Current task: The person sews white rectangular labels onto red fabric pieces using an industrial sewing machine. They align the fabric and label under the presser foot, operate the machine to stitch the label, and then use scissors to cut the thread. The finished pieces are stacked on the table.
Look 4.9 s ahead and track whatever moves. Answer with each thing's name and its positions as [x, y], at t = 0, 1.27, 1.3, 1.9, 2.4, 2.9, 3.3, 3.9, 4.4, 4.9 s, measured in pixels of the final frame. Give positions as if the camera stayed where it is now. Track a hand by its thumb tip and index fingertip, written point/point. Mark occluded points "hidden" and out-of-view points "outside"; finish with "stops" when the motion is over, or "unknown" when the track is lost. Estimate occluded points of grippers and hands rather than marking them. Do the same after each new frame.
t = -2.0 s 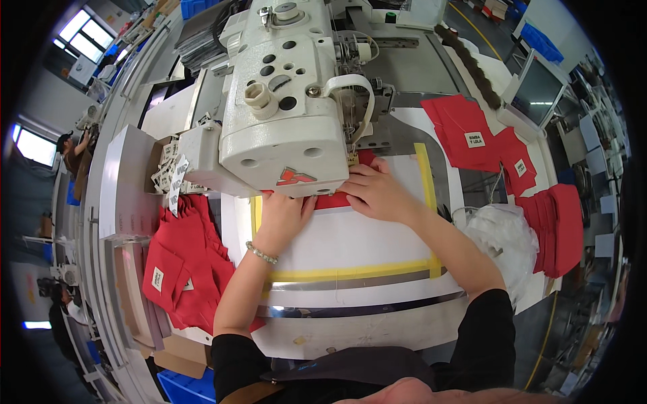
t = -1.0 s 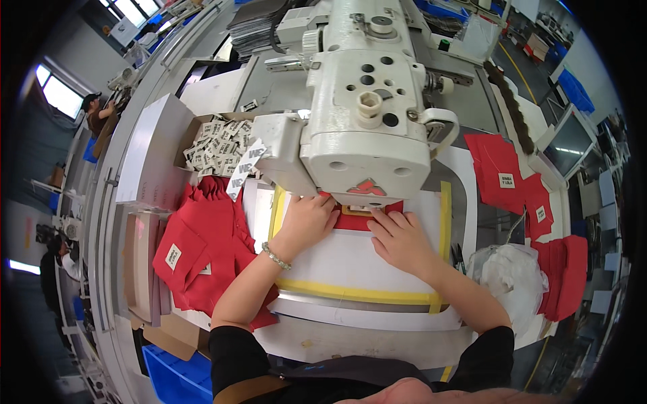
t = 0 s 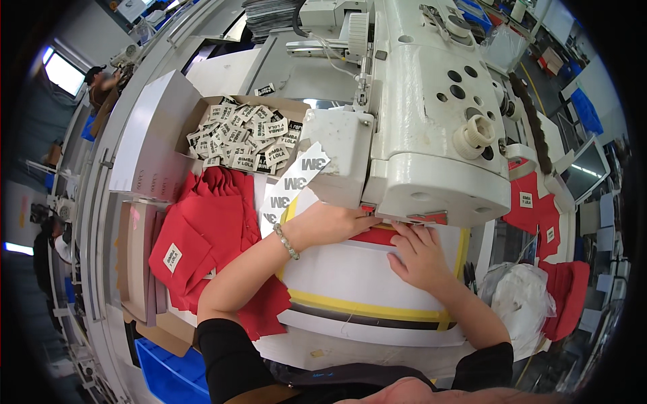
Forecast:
red fabric piece with white label: [377, 233] [381, 234] [381, 234] [385, 234] [383, 233] [381, 233] [378, 233] [374, 234] [383, 224] [383, 216]
left hand: [365, 224]/[379, 217] [365, 225]/[377, 218] [365, 225]/[377, 218] [371, 229]/[383, 222] [365, 227]/[374, 219] [366, 224]/[381, 219] [363, 223]/[383, 219] [359, 224]/[380, 218] [360, 216]/[380, 210] [356, 210]/[364, 205]
right hand: [392, 256]/[396, 242] [405, 241]/[400, 235] [406, 241]/[401, 235] [409, 241]/[403, 236] [410, 240]/[403, 233] [408, 240]/[402, 233] [403, 240]/[399, 232] [399, 242]/[395, 233] [400, 248]/[400, 245] [410, 242]/[406, 241]

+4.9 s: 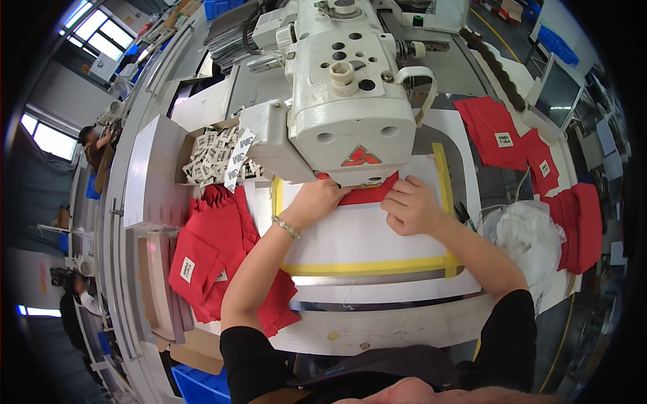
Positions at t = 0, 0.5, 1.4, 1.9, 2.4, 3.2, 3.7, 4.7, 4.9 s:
red fabric piece with white label: [366, 193] [364, 193] [379, 189] [379, 198] [380, 232] [381, 233] [381, 233] [345, 273] [341, 264]
green and black thread snips: [464, 217] [464, 217] [464, 217] [464, 217] [464, 217] [484, 232] [540, 231] [383, 227] [391, 220]
left hand: [342, 195]/[349, 189] [333, 207]/[332, 189] [362, 218]/[366, 207] [356, 236]/[362, 224] [355, 287]/[364, 275] [342, 278]/[356, 261] [349, 273]/[364, 259] [354, 321]/[368, 310] [339, 303]/[349, 292]
right hand: [396, 209]/[390, 208] [407, 203]/[406, 199] [418, 200]/[420, 199] [426, 226]/[421, 221] [435, 273]/[433, 260] [494, 244]/[496, 239] [530, 242]/[539, 214] [393, 230]/[378, 219] [397, 227]/[389, 211]

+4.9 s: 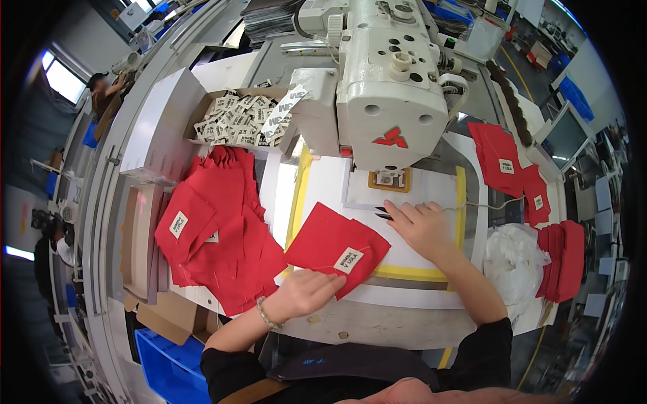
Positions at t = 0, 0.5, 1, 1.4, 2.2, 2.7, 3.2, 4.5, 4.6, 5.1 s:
red fabric piece with white label: [337, 246] [327, 215] [382, 248] [387, 260] stops
green and black thread snips: [392, 215] [407, 217] [423, 218] [423, 218] [423, 218] [423, 218] [415, 214] [456, 228] stops
left hand: [327, 285]/[340, 275] [301, 204]/[305, 205] [330, 279]/[339, 278] [358, 285]/[374, 279] [372, 283]/[391, 277] [373, 283]/[392, 277] [377, 294]/[385, 288] [377, 291]/[380, 288] [377, 292]/[379, 289] [379, 301]/[377, 297]
right hand: [395, 223]/[391, 206] [375, 224]/[377, 196] [409, 287]/[404, 274] [415, 297]/[417, 281] [417, 289]/[406, 280] [417, 288]/[409, 277] [414, 234]/[419, 219] [458, 245]/[458, 231] [436, 266]/[432, 254] [414, 294]/[406, 284]

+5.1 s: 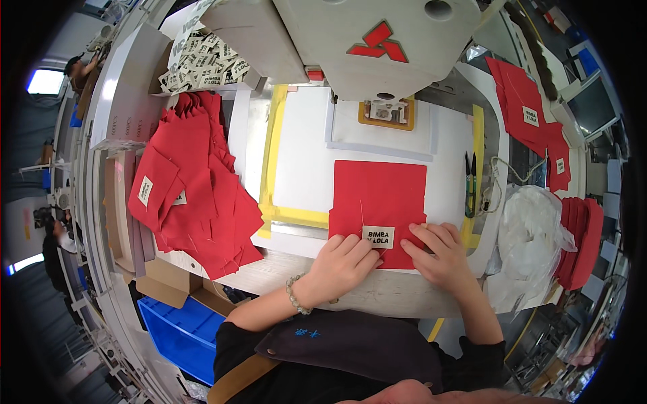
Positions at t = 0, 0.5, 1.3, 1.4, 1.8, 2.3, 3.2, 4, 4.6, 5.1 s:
red fabric piece with white label: [379, 212] [379, 213] [378, 213] [378, 213] [378, 213] [379, 214] [349, 175] [181, 184] stops
left hand: [375, 261]/[372, 258] [372, 279]/[373, 274] [364, 282]/[371, 276] [365, 282]/[372, 276] [360, 276]/[373, 265] [354, 263]/[363, 252] [308, 169]/[320, 166] [222, 224]/[226, 213] [241, 391]/[253, 380] outside/[297, 375]
right hand: [416, 254]/[406, 243] [417, 255]/[404, 244] [417, 249]/[400, 245] [417, 248]/[399, 245] [407, 267]/[414, 246] [406, 270]/[414, 249] [432, 206]/[433, 205] [452, 232]/[456, 229] [524, 254]/[540, 244] [531, 251]/[537, 250]

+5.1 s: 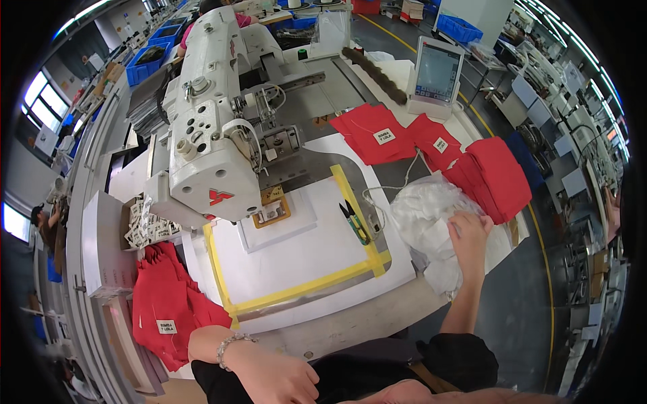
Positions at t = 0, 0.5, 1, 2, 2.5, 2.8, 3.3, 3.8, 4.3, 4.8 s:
small white backing sheet: [455, 224] [369, 246] [312, 250] [275, 223] [276, 223] [276, 223] [276, 224] [270, 218] stops
left hand: outside/[282, 403] [346, 285]/[339, 255] [306, 254]/[306, 251] [298, 263]/[279, 227] [302, 264]/[281, 224] [303, 264]/[280, 223] [305, 266]/[283, 224] [296, 263]/[279, 227] [276, 284]/[268, 250] [280, 281]/[275, 249]
right hand: [452, 226]/[455, 221] [379, 245]/[378, 243] [325, 253]/[323, 248] [300, 251]/[291, 224] [299, 249]/[290, 223] [300, 250]/[290, 224] [304, 246]/[293, 225] [351, 240]/[341, 223] [511, 200]/[511, 199] [513, 188]/[516, 185]

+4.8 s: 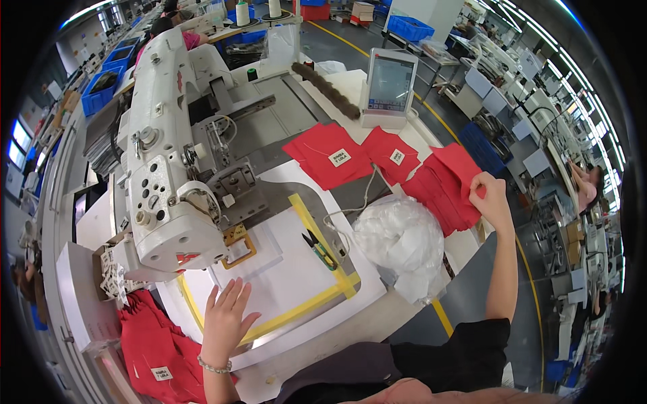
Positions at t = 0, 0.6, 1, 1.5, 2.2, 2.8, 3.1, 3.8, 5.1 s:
plain red fabric piece: [461, 172] [302, 239] [301, 247] [297, 253] [298, 247] [255, 246] [246, 254] stops
left hand: [258, 315]/[248, 286] [274, 281]/[276, 263] [290, 287]/[295, 279] [277, 287]/[280, 281] [267, 289]/[271, 277] [237, 286]/[238, 275] [230, 287]/[228, 274] [240, 290]/[225, 278] [236, 292]/[228, 287]
right hand: [474, 193]/[477, 190] [298, 264]/[298, 259] [309, 273]/[309, 264] [345, 271]/[336, 257] [330, 278]/[323, 241] [296, 258]/[278, 231] [286, 259]/[272, 254] [284, 260]/[273, 251] [297, 255]/[284, 254]

